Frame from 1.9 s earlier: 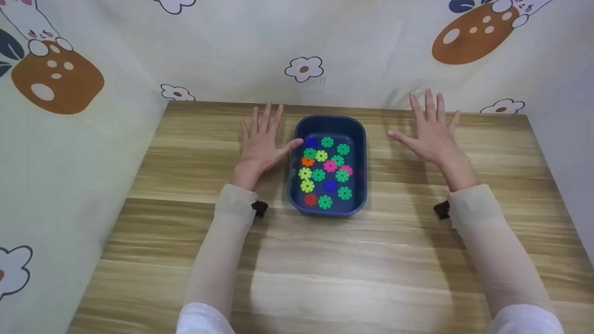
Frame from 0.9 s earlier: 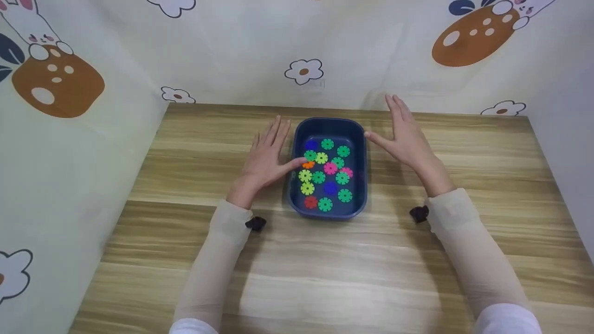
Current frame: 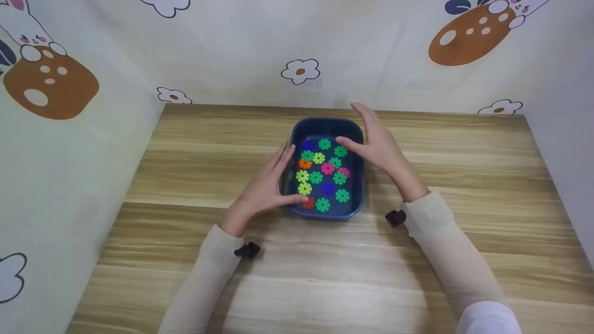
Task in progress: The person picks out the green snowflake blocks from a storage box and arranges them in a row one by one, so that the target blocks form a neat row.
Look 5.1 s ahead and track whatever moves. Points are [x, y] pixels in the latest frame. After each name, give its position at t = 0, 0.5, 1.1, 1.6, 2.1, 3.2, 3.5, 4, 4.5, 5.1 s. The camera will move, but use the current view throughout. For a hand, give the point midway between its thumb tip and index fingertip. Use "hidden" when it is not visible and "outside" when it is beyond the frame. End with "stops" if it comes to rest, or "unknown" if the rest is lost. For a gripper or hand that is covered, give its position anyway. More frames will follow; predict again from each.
green snowflake block: [307, 156] [307, 156] [307, 156] [307, 156] [302, 171] [306, 170] [306, 169] [306, 163] [313, 151] [330, 136]
left hand: [297, 174] [296, 184] [296, 187] [298, 189] unknown
right hand: [340, 123] [323, 134] [311, 145] [307, 158] [301, 174] [304, 170] [305, 167] [305, 160] [312, 148] [331, 134]

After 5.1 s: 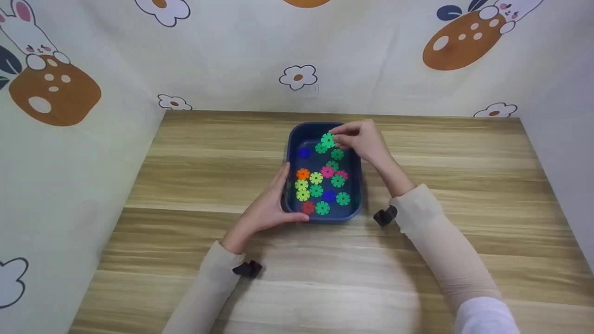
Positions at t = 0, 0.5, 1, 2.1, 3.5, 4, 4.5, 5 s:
green snowflake block: [328, 140] [343, 134] [355, 130] [371, 133] [374, 145] stops
right hand: [329, 138] [344, 130] [356, 128] [373, 132] [377, 144] [376, 140] [373, 137] [366, 137]

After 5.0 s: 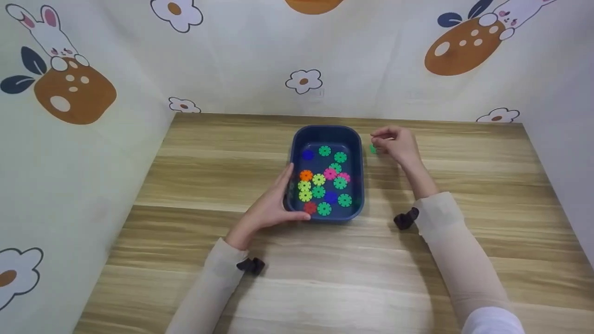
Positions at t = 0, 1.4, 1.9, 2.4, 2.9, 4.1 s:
right hand: [369, 140] [329, 154] [313, 173] [312, 193] [313, 196] [309, 187]

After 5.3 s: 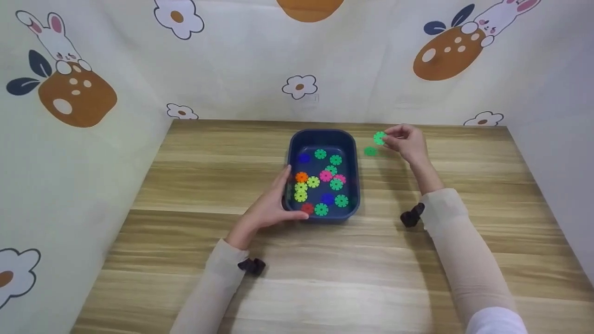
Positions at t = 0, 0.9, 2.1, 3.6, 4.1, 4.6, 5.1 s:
green snowflake block: [380, 138] [385, 152] stops
right hand: [380, 139] [385, 153] [383, 145] [329, 157] [314, 173] [311, 200] [315, 215]

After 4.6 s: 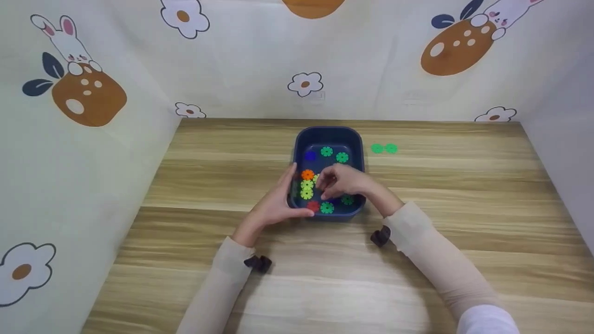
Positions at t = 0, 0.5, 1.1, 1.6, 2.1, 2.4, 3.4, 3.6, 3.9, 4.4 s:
green snowflake block: [327, 208] [322, 211] [319, 210] [315, 205] [313, 195] [319, 183] [360, 145] [368, 142] [382, 140] [395, 137]
right hand: [317, 197] [321, 212] [321, 212] [314, 203] [312, 194] [317, 181] [360, 144] [369, 141] [383, 138] [398, 138]

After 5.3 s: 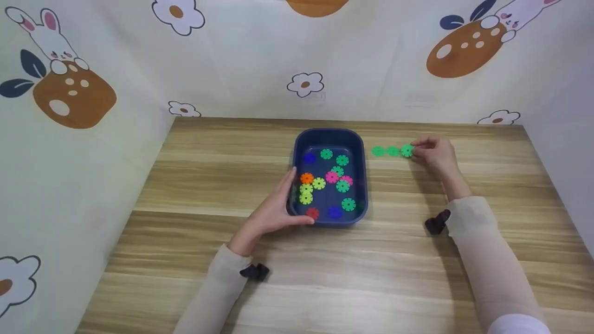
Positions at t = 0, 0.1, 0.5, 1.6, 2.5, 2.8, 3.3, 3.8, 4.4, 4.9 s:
right hand: [410, 150] [410, 152] [409, 152] [410, 151] [382, 149] [369, 151] [346, 158] [326, 160] [318, 155] [315, 163]

